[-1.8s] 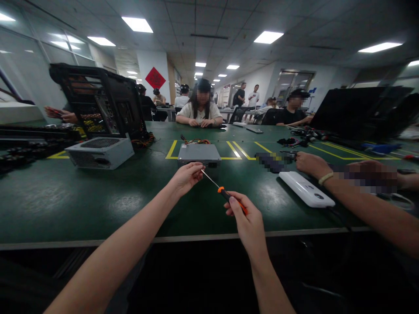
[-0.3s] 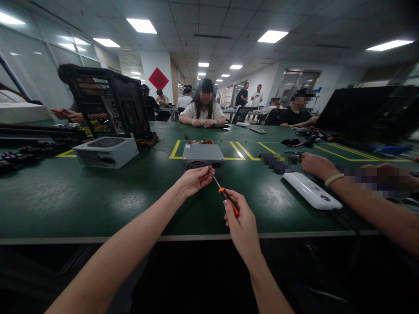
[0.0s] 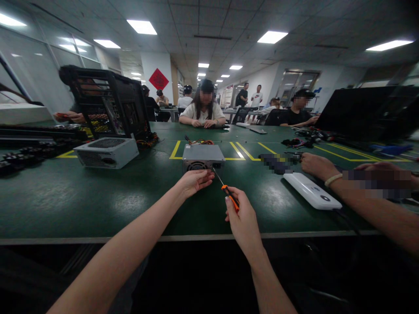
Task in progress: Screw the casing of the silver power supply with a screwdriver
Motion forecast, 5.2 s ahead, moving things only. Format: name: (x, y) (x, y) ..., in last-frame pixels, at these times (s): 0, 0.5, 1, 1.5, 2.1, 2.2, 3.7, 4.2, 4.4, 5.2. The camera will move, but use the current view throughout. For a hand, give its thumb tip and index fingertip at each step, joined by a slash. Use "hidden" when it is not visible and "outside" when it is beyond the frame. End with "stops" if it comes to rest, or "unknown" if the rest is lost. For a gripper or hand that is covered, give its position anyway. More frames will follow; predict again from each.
orange and black screwdriver: (227, 190) (224, 187) (221, 187) (223, 181) (222, 176) stops
left hand: (208, 173)/(211, 171) (208, 175)/(211, 171) (207, 174)/(211, 170) (203, 167)/(207, 164) (200, 167)/(204, 159) (200, 168)/(203, 159) (199, 169)/(203, 159) (199, 169)/(203, 159) (199, 169)/(204, 159) (202, 170)/(209, 160)
right hand: (229, 199)/(227, 189) (227, 196)/(224, 185) (224, 196)/(222, 185) (227, 189)/(225, 182) (220, 184)/(225, 174) (218, 186)/(217, 176) (224, 188)/(223, 179) (220, 188)/(222, 181) (222, 189)/(220, 182) (222, 187)/(223, 182)

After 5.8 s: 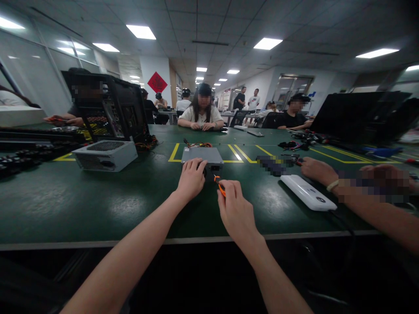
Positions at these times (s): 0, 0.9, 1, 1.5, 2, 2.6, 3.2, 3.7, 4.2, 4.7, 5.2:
right hand: (221, 191)/(221, 183) (225, 186)/(228, 183) (223, 189)/(226, 184) (222, 189)/(220, 179) (217, 190)/(218, 182) (217, 195)/(211, 186) (218, 195)/(213, 184) (218, 196)/(213, 187) (216, 195)/(214, 191) (219, 195)/(216, 186) (220, 194)/(219, 185)

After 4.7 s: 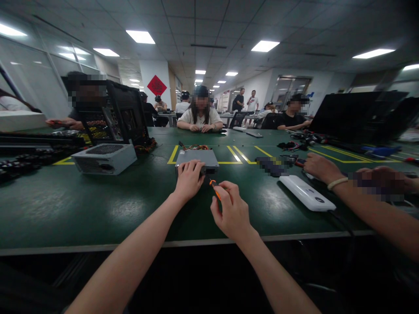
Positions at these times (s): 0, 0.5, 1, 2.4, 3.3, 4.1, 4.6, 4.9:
left hand: (202, 176)/(205, 165) (202, 176)/(205, 165) (202, 175)/(205, 165) (200, 173)/(202, 165) (196, 175)/(202, 177) (200, 184)/(208, 181) (200, 187)/(212, 176) (199, 187)/(212, 177)

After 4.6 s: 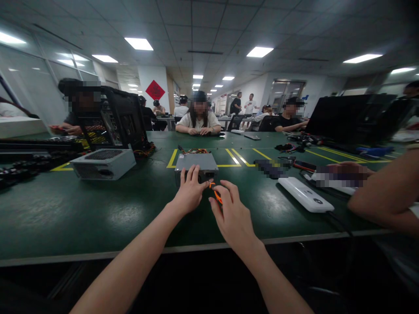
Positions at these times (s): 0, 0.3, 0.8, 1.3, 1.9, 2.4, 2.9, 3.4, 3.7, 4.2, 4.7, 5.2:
orange and black screwdriver: (213, 188) (215, 186) (211, 187) (214, 187) (227, 184) (229, 186) (229, 187) (228, 188) (227, 187) (222, 188) (213, 186) (215, 188)
left hand: (200, 191)/(212, 180) (200, 191)/(211, 180) (202, 192)/(210, 182) (202, 191)/(212, 181) (202, 189)/(210, 182) (204, 180)/(204, 174) (204, 178)/(204, 176) (204, 177)/(206, 176) (204, 177)/(207, 172) (204, 176)/(206, 174) (204, 176)/(206, 175) (201, 175)/(204, 171)
right hand: (214, 198)/(215, 189) (214, 195)/(217, 188) (209, 202)/(204, 191) (215, 197)/(217, 191) (236, 190)/(232, 184) (239, 190)/(235, 185) (239, 192)/(236, 188) (238, 194)/(234, 189) (235, 197)/(230, 190) (229, 198)/(224, 189) (214, 196)/(213, 187) (218, 198)/(216, 189)

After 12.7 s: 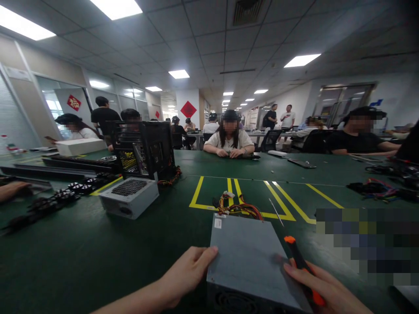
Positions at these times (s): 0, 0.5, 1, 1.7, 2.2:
orange and black screwdriver: (294, 249) (284, 236) (274, 232) (286, 257) (285, 261)
silver power supply with coloured wires: (252, 266) (244, 250) (239, 240) (238, 250) (237, 249)
left hand: (216, 244)/(220, 265) (217, 234)/(215, 254) (213, 224)/(209, 245) outside/(274, 307) (268, 310)/(268, 303)
right hand: (284, 260)/(278, 263) (271, 247)/(272, 248) (267, 236)/(264, 238) (280, 264)/(284, 277) (277, 268)/(284, 277)

